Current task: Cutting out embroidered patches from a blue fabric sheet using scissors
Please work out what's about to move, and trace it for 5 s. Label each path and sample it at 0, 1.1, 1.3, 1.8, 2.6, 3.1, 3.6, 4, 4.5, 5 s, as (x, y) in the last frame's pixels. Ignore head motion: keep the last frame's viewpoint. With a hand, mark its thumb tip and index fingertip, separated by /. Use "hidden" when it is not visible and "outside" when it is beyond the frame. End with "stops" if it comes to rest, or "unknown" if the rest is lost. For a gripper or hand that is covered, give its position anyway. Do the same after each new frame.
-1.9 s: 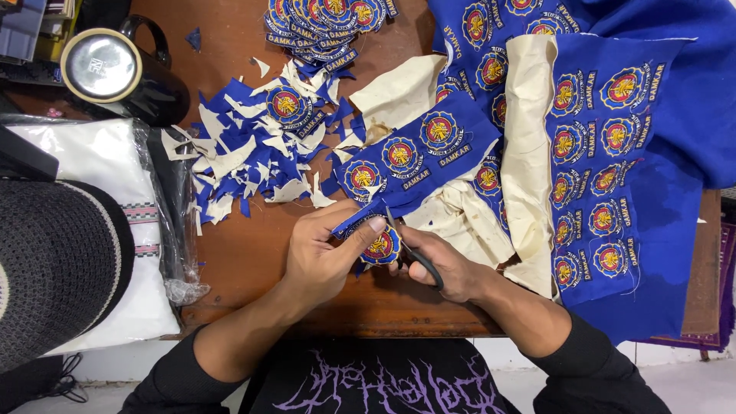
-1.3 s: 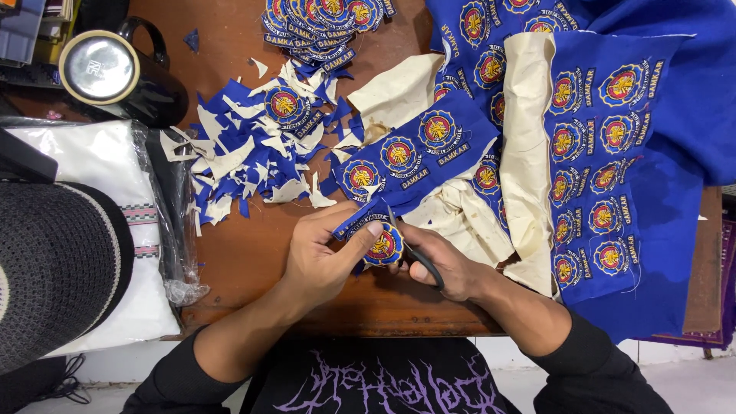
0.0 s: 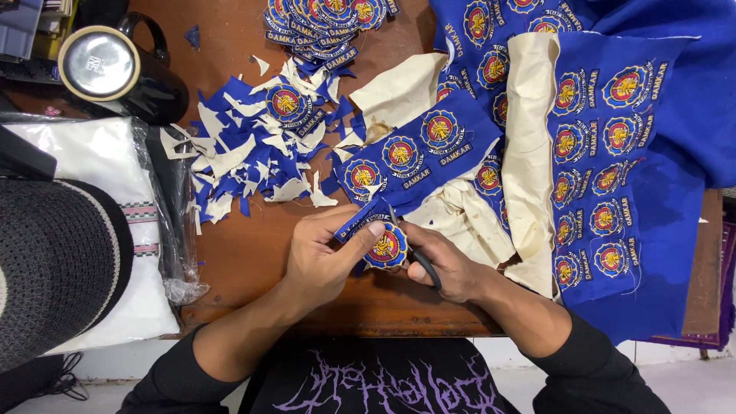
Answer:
embroidered DAMKAR patch: (379, 239) (380, 242) (380, 243) (380, 243) (381, 246) (379, 249) (378, 251) (377, 250) (373, 241) (333, 216)
left hand: (386, 221)/(371, 259) (384, 227)/(363, 261) (384, 225)/(368, 260) (384, 227)/(366, 258) (384, 229)/(369, 261) (387, 229)/(372, 259) (385, 232)/(371, 261) (383, 232)/(370, 258) (386, 223)/(388, 235) (347, 197)/(349, 197)
right hand: (406, 268)/(382, 254) (409, 277)/(402, 262) (406, 275)/(401, 259) (404, 276)/(395, 255) (407, 276)/(387, 259) (426, 276)/(383, 264) (419, 274)/(379, 259) (419, 277)/(398, 267) (414, 277)/(394, 266) (423, 270)/(408, 251)

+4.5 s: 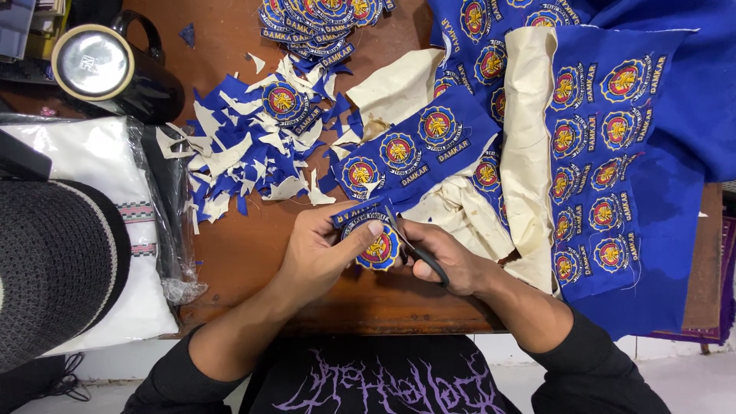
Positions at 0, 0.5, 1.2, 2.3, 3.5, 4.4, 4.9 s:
black-handled scissors: (409, 245) (417, 236) (418, 226) (419, 217) (444, 201) (425, 222) (418, 231)
embroidered DAMKAR patch: (371, 238) (330, 214) (338, 198) (348, 179) (388, 223) (360, 188) (369, 194)
left hand: (384, 220)/(387, 232) (345, 194)/(346, 195) (363, 189)/(355, 183) (378, 188)/(369, 176) (415, 234)/(408, 231) (386, 199)/(378, 206) (394, 203)/(386, 208)
right hand: (413, 273)/(392, 264) (422, 267)/(407, 248) (396, 249)/(403, 240) (412, 240)/(422, 235) (420, 214)/(427, 216) (408, 241)/(422, 234) (404, 251)/(420, 243)

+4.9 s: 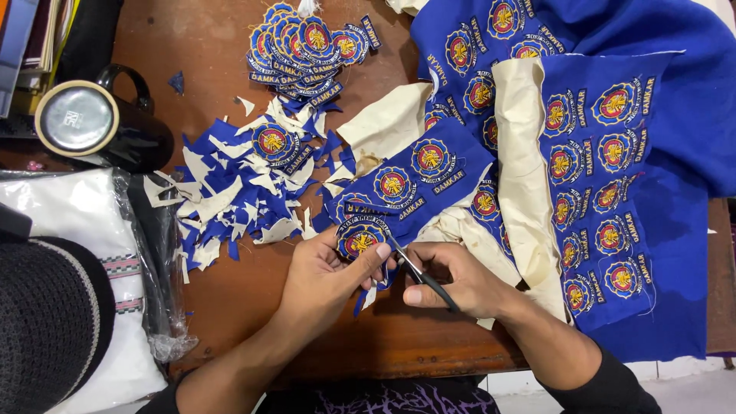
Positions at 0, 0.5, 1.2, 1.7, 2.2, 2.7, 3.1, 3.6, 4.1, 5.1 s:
embroidered DAMKAR patch: (362, 237) (365, 239) (363, 239) (361, 240) (362, 239) (367, 242) (368, 244) (366, 245) (364, 245) (366, 252)
left hand: (389, 246)/(381, 251) (391, 245)/(383, 248) (389, 242)/(381, 252) (389, 248)/(381, 249) (389, 246)/(379, 250) (391, 247)/(381, 255) (395, 245)/(389, 254) (392, 246)/(386, 259) (389, 246)/(381, 265) (394, 263)/(393, 266)
right hand: (402, 296)/(420, 285) (395, 291)/(412, 284) (387, 288)/(409, 284) (384, 291)/(405, 290) (376, 288)/(397, 288) (381, 288)/(392, 288) (384, 289)/(397, 287) (388, 294)/(399, 288) (389, 295)/(402, 288) (397, 304)/(397, 290)

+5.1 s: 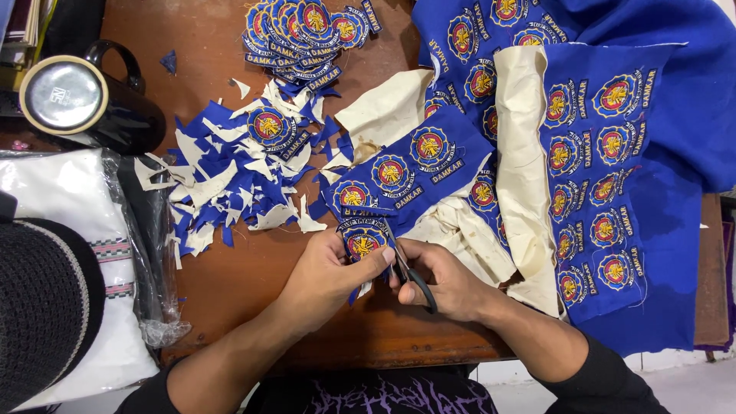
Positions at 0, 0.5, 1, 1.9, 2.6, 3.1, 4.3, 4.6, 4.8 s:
black-handled scissors: (406, 268) (408, 267) (443, 224) (491, 198) (472, 202) (431, 233) (445, 250) (441, 243) (430, 251)
embroidered DAMKAR patch: (365, 239) (351, 226) (375, 243) (425, 208) (408, 222) (383, 254) (382, 273) stops
left hand: (393, 251)/(391, 254) (379, 238)/(372, 244) (400, 264)/(389, 267) (382, 233)/(380, 232) (310, 206)/(311, 189) (394, 242)/(384, 226) (385, 251)/(385, 255) (377, 246)/(382, 248) (375, 247)/(382, 249)
right hand: (395, 292)/(394, 278) (390, 291)/(402, 285) (409, 245)/(413, 229) (452, 202)/(461, 208) (436, 213)/(448, 222) (404, 246)/(417, 254) (412, 260)/(417, 258) (411, 251)/(417, 249) (398, 265)/(405, 258)

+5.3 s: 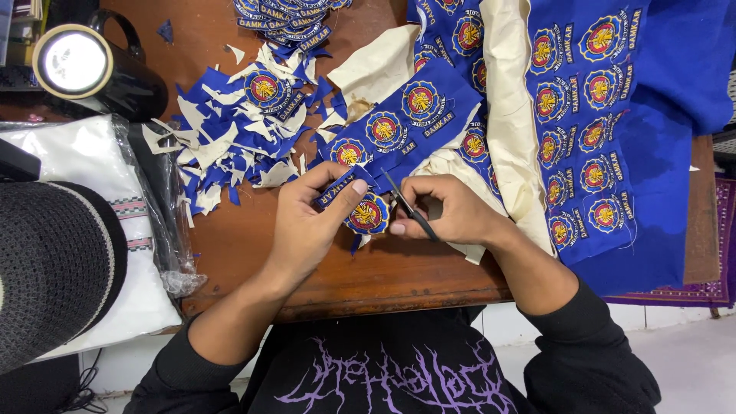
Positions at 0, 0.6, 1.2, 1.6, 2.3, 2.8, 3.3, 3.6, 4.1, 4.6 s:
black-handled scissors: (409, 207) (419, 191) (392, 216) (396, 202) (404, 175) (402, 189) (415, 178) (409, 188) stops
embroidered DAMKAR patch: (362, 209) (356, 206) (370, 198) (374, 200) (349, 160) (341, 149) (338, 131) (349, 146) (344, 156) (347, 162)
left hand: (359, 184)/(362, 186) (364, 186)/(376, 173) (386, 201)/(396, 190) (385, 204)/(387, 202) (354, 174)/(336, 141) (348, 159)/(341, 145) (345, 137)/(336, 119) (360, 151)/(356, 146) (364, 156)/(361, 156) (367, 161)/(364, 161)
right hand: (388, 232)/(404, 221) (395, 215)/(413, 212) (380, 224)/(396, 212) (385, 221)/(391, 213) (400, 190)/(408, 154) (399, 208)/(388, 164) (416, 197)/(400, 164) (407, 205)/(382, 179) (416, 218)/(387, 188) (414, 216)/(387, 189)

